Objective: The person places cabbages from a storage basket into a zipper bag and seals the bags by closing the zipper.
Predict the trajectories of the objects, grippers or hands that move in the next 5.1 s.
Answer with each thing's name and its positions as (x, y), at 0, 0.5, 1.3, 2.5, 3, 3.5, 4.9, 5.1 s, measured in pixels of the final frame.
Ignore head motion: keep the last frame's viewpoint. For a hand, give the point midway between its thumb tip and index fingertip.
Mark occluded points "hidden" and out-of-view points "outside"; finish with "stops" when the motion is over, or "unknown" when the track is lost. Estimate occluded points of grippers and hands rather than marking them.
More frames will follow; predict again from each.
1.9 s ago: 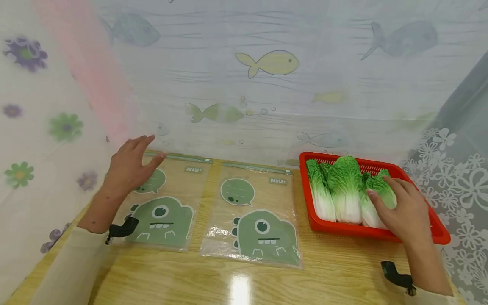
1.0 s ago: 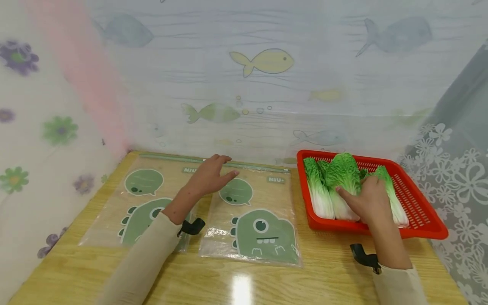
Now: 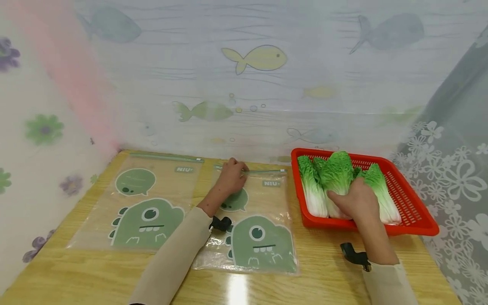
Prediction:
clear zipper bag with green dinosaur print: (249, 218) (243, 231) (247, 227) (231, 212) (240, 208) (237, 221) (269, 179) (272, 180)
green and white napa cabbage: (337, 183) (346, 177) (340, 137) (297, 146) (286, 157) (271, 167) (284, 171) (282, 172)
left hand: (244, 173) (245, 175) (259, 163) (253, 157) (250, 154) (242, 161) (256, 165) (258, 168)
right hand: (338, 190) (348, 179) (325, 150) (285, 155) (269, 166) (266, 169) (294, 167) (296, 170)

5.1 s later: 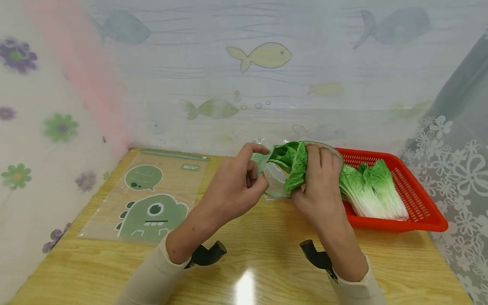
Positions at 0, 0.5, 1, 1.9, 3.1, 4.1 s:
clear zipper bag with green dinosaur print: (276, 174) (274, 180) (265, 197) (232, 198) (260, 173) (261, 191)
green and white napa cabbage: (287, 168) (274, 185) (272, 181) (245, 201) (260, 183) (267, 203)
left hand: (262, 163) (256, 160) (256, 161) (231, 144) (209, 127) (234, 147)
right hand: (300, 166) (278, 182) (275, 182) (280, 202) (323, 145) (299, 180)

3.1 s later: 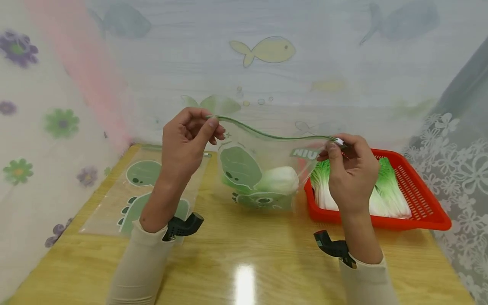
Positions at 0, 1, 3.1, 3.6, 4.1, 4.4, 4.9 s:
clear zipper bag with green dinosaur print: (263, 169) (265, 189) (254, 217) (251, 214) (249, 220) (243, 220) (233, 222)
green and white napa cabbage: (263, 180) (271, 200) (232, 228) (230, 227) (225, 228) (224, 228) (217, 229)
green and white napa cabbage: (323, 183) (323, 183) (318, 160) (327, 154) (310, 159) (281, 175) (256, 190)
left hand: (212, 122) (236, 143) (269, 158) (262, 157) (262, 158) (255, 159) (235, 167)
right hand: (328, 142) (304, 177) (293, 177) (298, 170) (288, 173) (267, 180) (257, 186)

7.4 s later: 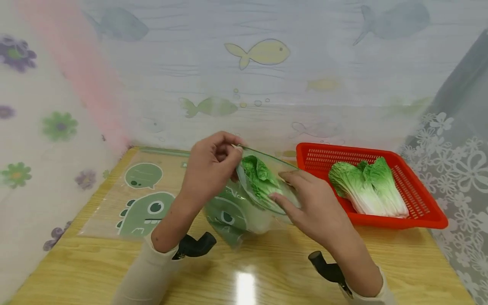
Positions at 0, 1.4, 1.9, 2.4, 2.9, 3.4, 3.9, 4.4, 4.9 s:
clear zipper bag with green dinosaur print: (244, 199) (259, 180) (256, 173) (245, 187) (244, 195) (234, 200) (238, 199) (243, 199) (245, 196)
green and white napa cabbage: (240, 216) (262, 205) (256, 197) (240, 223) (240, 226) (240, 229) (238, 228) (242, 226) (243, 224)
green and white napa cabbage: (259, 185) (271, 176) (268, 173) (253, 189) (246, 194) (247, 201) (242, 200) (249, 201) (256, 200)
left hand: (241, 149) (204, 125) (197, 119) (188, 119) (218, 126) (280, 161) (263, 153) (229, 147) (190, 140)

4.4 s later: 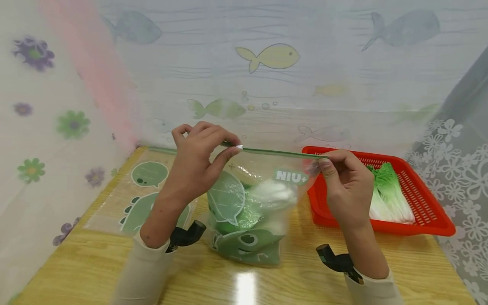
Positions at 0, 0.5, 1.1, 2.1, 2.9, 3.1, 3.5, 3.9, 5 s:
green and white napa cabbage: (250, 229) (252, 227) (244, 227) (244, 228) (244, 210) stops
green and white napa cabbage: (374, 202) (374, 202) (374, 202) (374, 202) (374, 202) (374, 202) (374, 202) (374, 202) (352, 188)
left hand: (238, 149) (199, 141) (205, 136) (230, 183) (231, 177) (230, 177) (205, 164) (184, 160) (187, 164)
right hand: (317, 160) (328, 155) (302, 164) (277, 185) (281, 183) (277, 185) (287, 187) (337, 176) (363, 202)

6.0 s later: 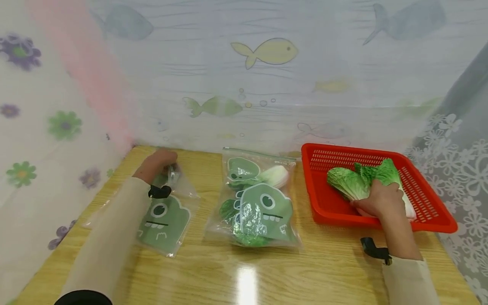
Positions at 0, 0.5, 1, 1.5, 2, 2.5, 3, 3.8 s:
clear zipper bag with green dinosaur print: (149, 208) (156, 207) (164, 212) (170, 198) (216, 199) (227, 209) (222, 212) (213, 215)
green and white napa cabbage: (354, 189) (352, 186) (355, 172) (350, 156) (347, 125) (326, 144) (284, 160) (270, 172)
left hand: (174, 163) (173, 158) (175, 161) (194, 154) (245, 156) (261, 162) (246, 159) (241, 159)
right hand: (362, 196) (359, 193) (358, 178) (343, 165) (327, 145) (288, 164) (267, 175) (266, 172)

